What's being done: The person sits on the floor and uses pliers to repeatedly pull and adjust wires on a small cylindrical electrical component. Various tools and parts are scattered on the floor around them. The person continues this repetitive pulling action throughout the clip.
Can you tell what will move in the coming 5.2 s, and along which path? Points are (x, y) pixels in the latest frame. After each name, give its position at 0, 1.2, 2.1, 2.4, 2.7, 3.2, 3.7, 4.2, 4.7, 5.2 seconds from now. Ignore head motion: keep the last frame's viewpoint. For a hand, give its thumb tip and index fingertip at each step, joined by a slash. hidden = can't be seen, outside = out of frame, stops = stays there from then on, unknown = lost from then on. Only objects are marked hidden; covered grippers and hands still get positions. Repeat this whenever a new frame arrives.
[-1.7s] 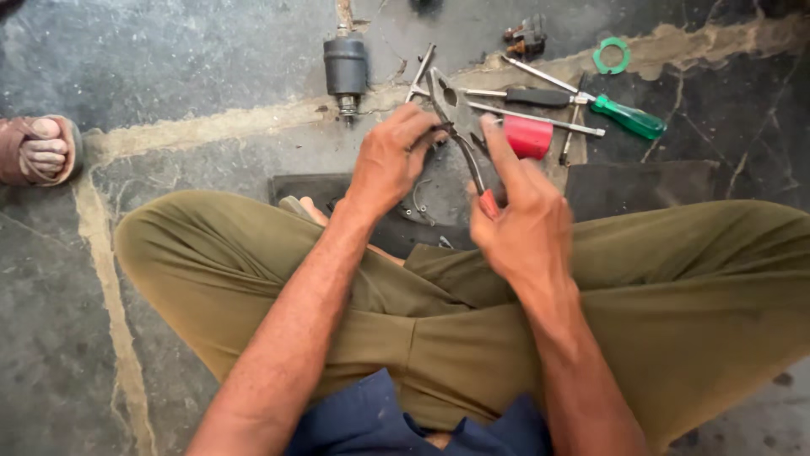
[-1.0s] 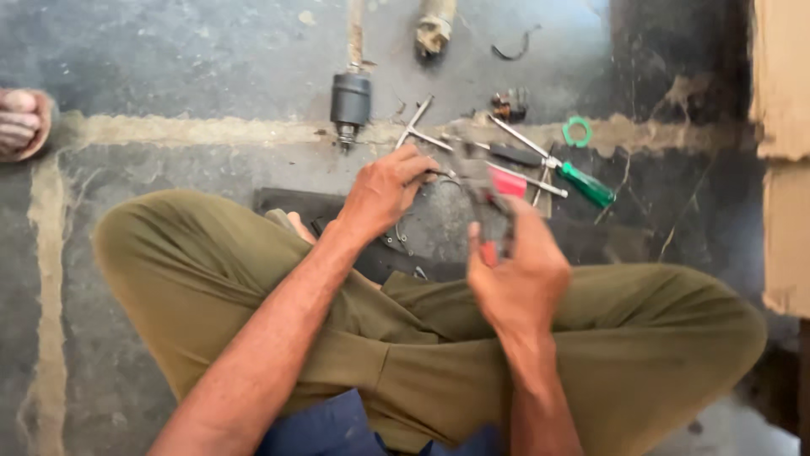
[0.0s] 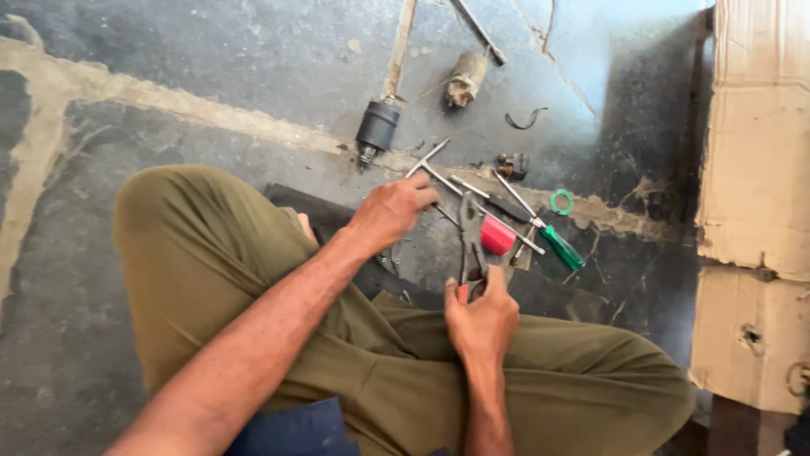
pliers with one red handle: (472, 243) (466, 224) (484, 210) stops
small silver cylindrical solenoid: (425, 203) (431, 205) (445, 180) (453, 176) (465, 193) (461, 185) (457, 186) (462, 194) stops
thin metal screwdriver with dark grip: (447, 215) (452, 238) (472, 210) (479, 216) (561, 227) (491, 212) (484, 220) (476, 223) (474, 224) (468, 222)
left hand: (422, 205)/(429, 205) (433, 232)/(420, 183) (450, 198)/(438, 168) (463, 192)/(449, 160) (475, 219)/(467, 186) (476, 210)/(463, 175) (467, 207)/(459, 170) (458, 214)/(461, 176) (461, 220)/(467, 182) (448, 215)/(452, 179)
right hand: (452, 270)/(477, 270) (458, 252)/(481, 225) (484, 231)/(491, 225) (478, 222)/(492, 239) (564, 230)/(533, 257) (514, 221)/(509, 257) (497, 225)/(499, 248) (484, 230)/(490, 255) (485, 228)/(486, 255) (479, 230)/(482, 242)

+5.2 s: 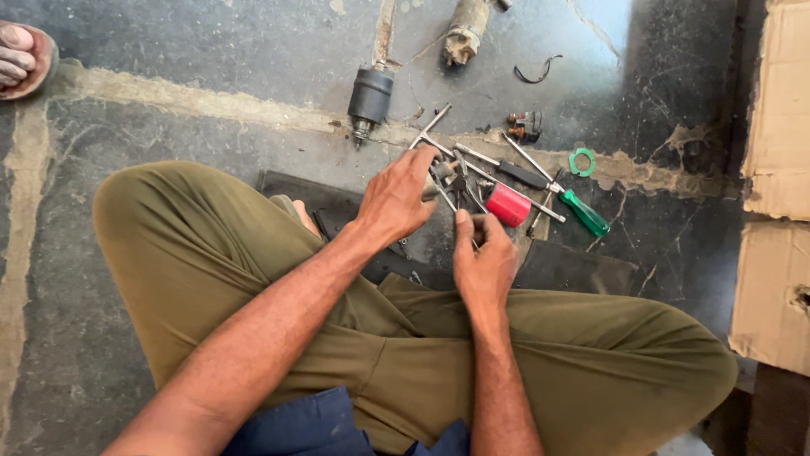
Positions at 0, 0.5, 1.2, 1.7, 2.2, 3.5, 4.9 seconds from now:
pliers with one red handle: (466, 191) (466, 191) (451, 194) (507, 180) (590, 217) (462, 200) (482, 205)
small silver cylindrical solenoid: (437, 176) (429, 199) (418, 192) (414, 197) (414, 200) stops
thin metal screwdriver with dark grip: (451, 204) (447, 217) (420, 175) (425, 162) (426, 169) (430, 186) (456, 210)
left hand: (430, 197)/(429, 158) (422, 224)/(427, 181) (429, 184)/(426, 167) (428, 181)/(422, 169) (425, 187)/(419, 175) (423, 196)/(425, 186) (426, 227)/(393, 186)
right hand: (461, 213)/(468, 224) (452, 221)/(460, 204) (452, 225)/(482, 220) (500, 234)/(494, 232) (500, 250)/(543, 244) (451, 257)/(465, 252) (457, 240)/(483, 237)

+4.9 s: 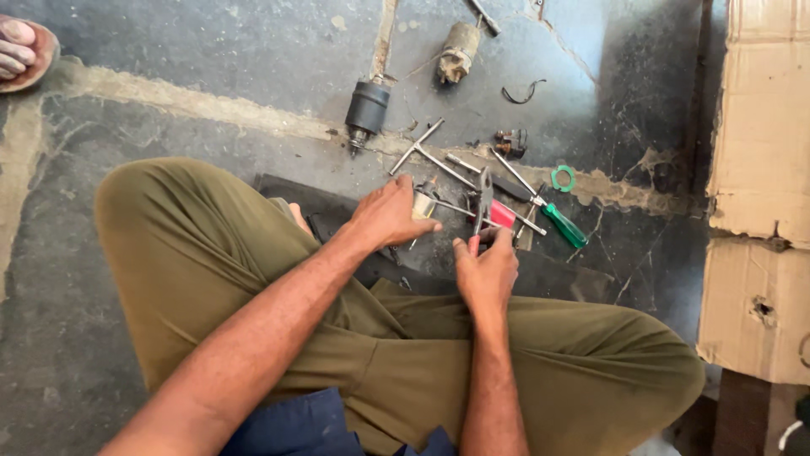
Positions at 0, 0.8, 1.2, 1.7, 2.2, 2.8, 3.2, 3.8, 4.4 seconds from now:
pliers with one red handle: (483, 209) (482, 175) stops
small silver cylindrical solenoid: (423, 204) (428, 170) (431, 179) (429, 181) (433, 174) (411, 164) (420, 154) stops
thin metal screwdriver with dark grip: (461, 212) (462, 194) (462, 213) (450, 217) (443, 221) (543, 216) (510, 202) (459, 181) (466, 184)
left hand: (433, 226)/(402, 186) (440, 186)/(414, 143) (442, 198)/(432, 161) (441, 199)/(421, 165) (422, 187)/(423, 160) (434, 183)/(410, 157) (441, 173)/(416, 138) (446, 167)/(421, 130) (443, 166)/(420, 127)
right hand: (462, 240)/(486, 238) (466, 219)/(485, 213) (471, 226)/(484, 230) (464, 230)/(466, 250) (440, 238)/(443, 253) (544, 215)/(507, 242) (492, 197)/(468, 220) (468, 201)/(473, 187) (473, 204)/(480, 187)

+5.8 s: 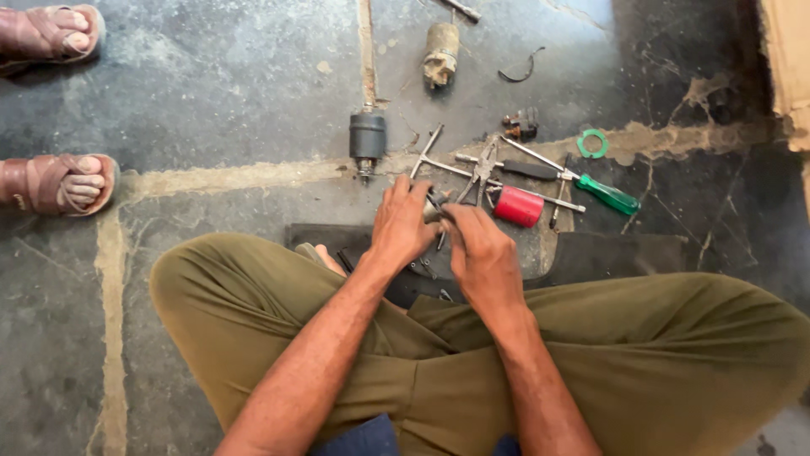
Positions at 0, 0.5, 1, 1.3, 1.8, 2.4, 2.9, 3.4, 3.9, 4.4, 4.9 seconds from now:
pliers with one red handle: (481, 177) (481, 177) (475, 184) (462, 189) (536, 198) (654, 242) (606, 222) (555, 205) (480, 188) (477, 192) (469, 192)
thin metal screwdriver with dark grip: (443, 212) (439, 184) (438, 179) (443, 181) (450, 193) (448, 192) (444, 189) (444, 193) stops
left hand: (439, 230)/(430, 184) (440, 202)/(440, 186) (445, 199)/(437, 192) (443, 201)/(439, 187) (435, 208)/(442, 190) (437, 210)/(443, 191) (440, 211)/(440, 193) (439, 212)/(437, 203) stops
right hand: (448, 225)/(448, 207) (449, 204)/(463, 170) (443, 241)/(478, 215) (451, 247)/(480, 223) (493, 232)/(521, 212) (538, 242)/(572, 245) (536, 233)/(582, 224) (504, 228)/(556, 209) (481, 238)/(517, 221) (482, 242)/(514, 222) (472, 243)/(505, 219)

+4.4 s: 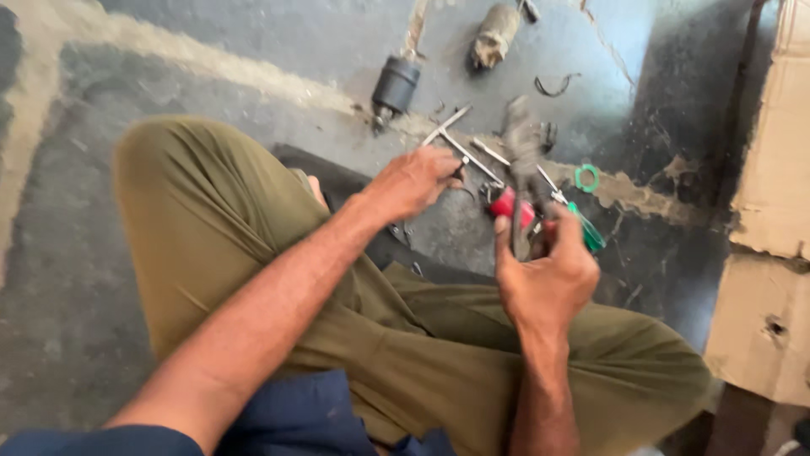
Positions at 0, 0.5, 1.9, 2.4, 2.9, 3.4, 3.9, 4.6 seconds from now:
pliers with one red handle: (524, 175) (518, 173) (552, 177) (484, 190) (468, 191) stops
small silver cylindrical solenoid: (452, 179) (451, 179) (454, 183) (455, 184) (440, 179) (443, 158) (461, 176) (445, 133)
thin metal screwdriver with dark grip: (461, 163) (460, 167) (461, 172) (461, 173) (454, 182) (468, 181) (475, 192) (502, 179)
left hand: (459, 185)/(452, 176) (457, 185)/(453, 176) (458, 192)/(452, 182) (454, 196)/(456, 178) (424, 208)/(423, 166) (431, 178)/(429, 138) (460, 197)/(465, 130) (461, 166)/(452, 121)
right hand: (505, 225)/(543, 216) (495, 223)/(537, 210) (511, 217)/(566, 196) (475, 231)/(505, 217) (448, 201)/(482, 169) (473, 200)/(476, 185) (475, 208)/(484, 225) (507, 193)/(510, 191)

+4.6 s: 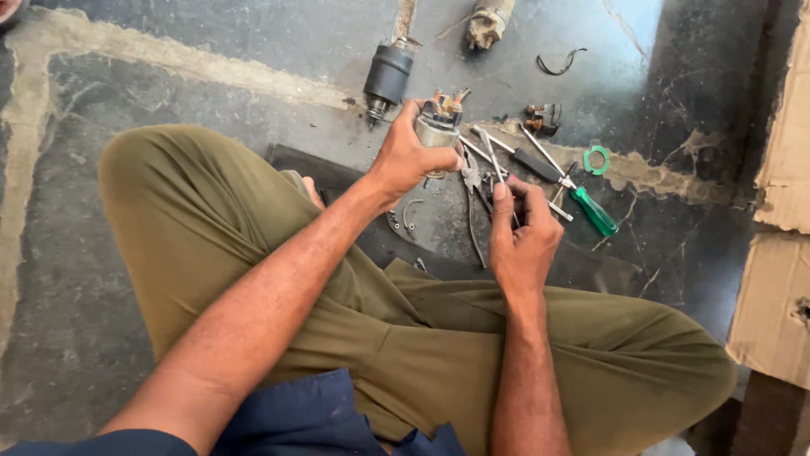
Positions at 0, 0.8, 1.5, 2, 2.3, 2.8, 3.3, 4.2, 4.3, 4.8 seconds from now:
small silver cylindrical solenoid: (438, 125) (439, 176) (436, 189) (438, 191) (438, 188) (439, 191) (440, 185) (440, 174) (441, 173) (448, 179)
thin metal screwdriver with dark grip: (499, 171) (501, 203) (471, 190) (475, 198) (460, 196) (445, 214) (454, 199) (469, 171) (470, 163) (472, 157)
left hand: (456, 159)/(445, 112) (429, 190)/(436, 159) (420, 194)/(443, 175) (427, 195)/(445, 176) (428, 193)/(447, 172) (424, 205)/(444, 165) (465, 189)/(473, 165) (434, 159)/(442, 154) (431, 161)/(444, 155) (463, 172)/(475, 162)
right hand: (504, 185)/(508, 182) (488, 193)/(496, 187) (491, 188)/(489, 185) (479, 193)/(478, 192) (472, 193)/(473, 191) (439, 238)/(443, 212) (466, 186)/(473, 174) (477, 175)/(484, 169) (473, 170)/(482, 167) (479, 162)/(487, 160)

